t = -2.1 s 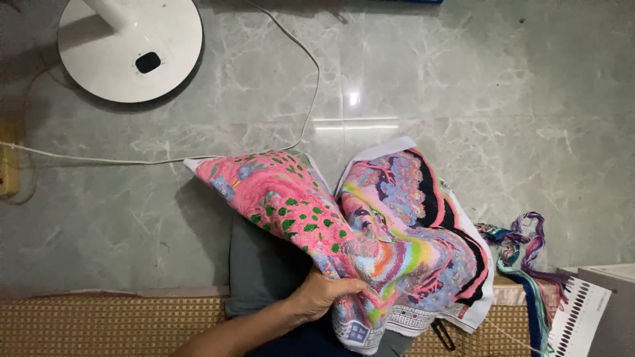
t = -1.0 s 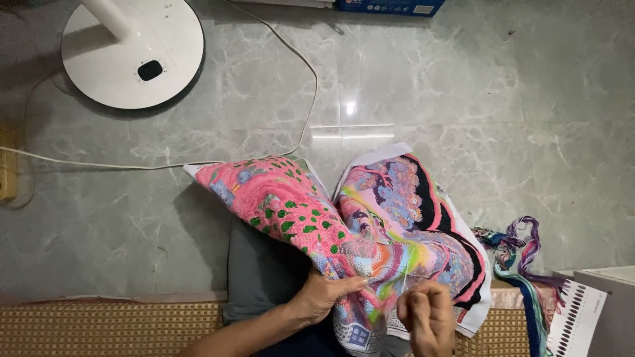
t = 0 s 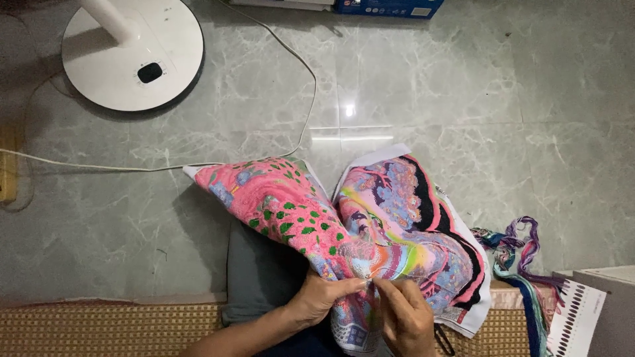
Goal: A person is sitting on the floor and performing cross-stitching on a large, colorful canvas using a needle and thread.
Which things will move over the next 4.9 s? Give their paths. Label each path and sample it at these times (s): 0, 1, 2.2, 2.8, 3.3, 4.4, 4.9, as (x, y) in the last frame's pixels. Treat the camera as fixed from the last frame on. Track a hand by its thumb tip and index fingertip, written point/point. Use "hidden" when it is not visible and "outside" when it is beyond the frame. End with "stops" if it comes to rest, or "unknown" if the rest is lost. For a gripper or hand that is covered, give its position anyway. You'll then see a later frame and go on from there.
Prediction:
right hand: (379, 298)/(376, 278) (379, 291)/(374, 280) (378, 292)/(373, 281) (377, 290)/(374, 282) (376, 288)/(372, 283) (355, 294)/(362, 280) unknown

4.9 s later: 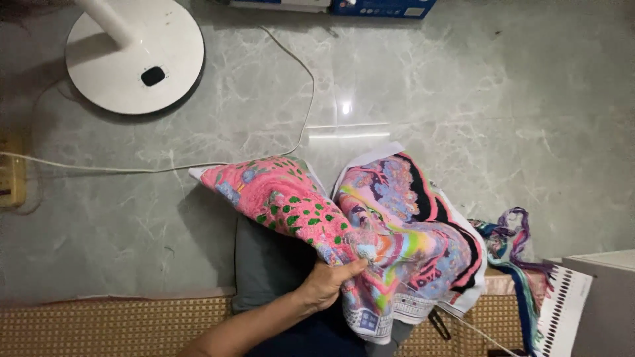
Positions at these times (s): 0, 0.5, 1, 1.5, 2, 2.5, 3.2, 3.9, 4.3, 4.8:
sewing needle with pale thread: hidden hidden (396, 257) (383, 268) stops

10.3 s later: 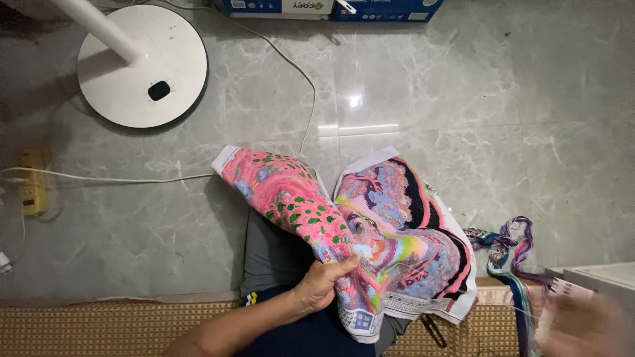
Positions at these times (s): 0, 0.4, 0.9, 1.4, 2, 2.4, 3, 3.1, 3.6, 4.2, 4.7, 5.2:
sewing needle with pale thread: hidden (387, 250) (370, 269) (368, 268) (368, 268) (369, 267) (368, 267) (368, 267) (368, 266) (367, 270) (364, 268) (370, 267)
right hand: (395, 329)/(404, 307) (390, 261)/(387, 255) (373, 282)/(375, 267) (374, 287)/(372, 268) (373, 279)/(372, 268) (372, 280)/(371, 267) (374, 278)/(371, 270) (375, 278)/(370, 269) (372, 277)/(371, 268) (373, 277)/(370, 275) (369, 273)/(372, 271) (369, 279)/(373, 263)

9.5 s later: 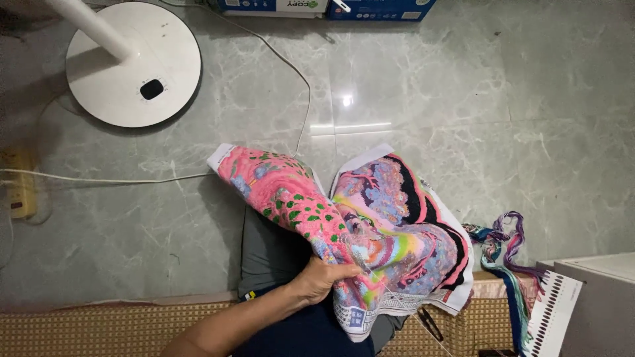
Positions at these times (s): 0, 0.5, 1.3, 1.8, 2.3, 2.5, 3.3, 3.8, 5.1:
sewing needle with pale thread: hidden hidden (392, 265) (389, 263) (371, 274) (371, 274) (371, 273) (370, 271) (365, 277)

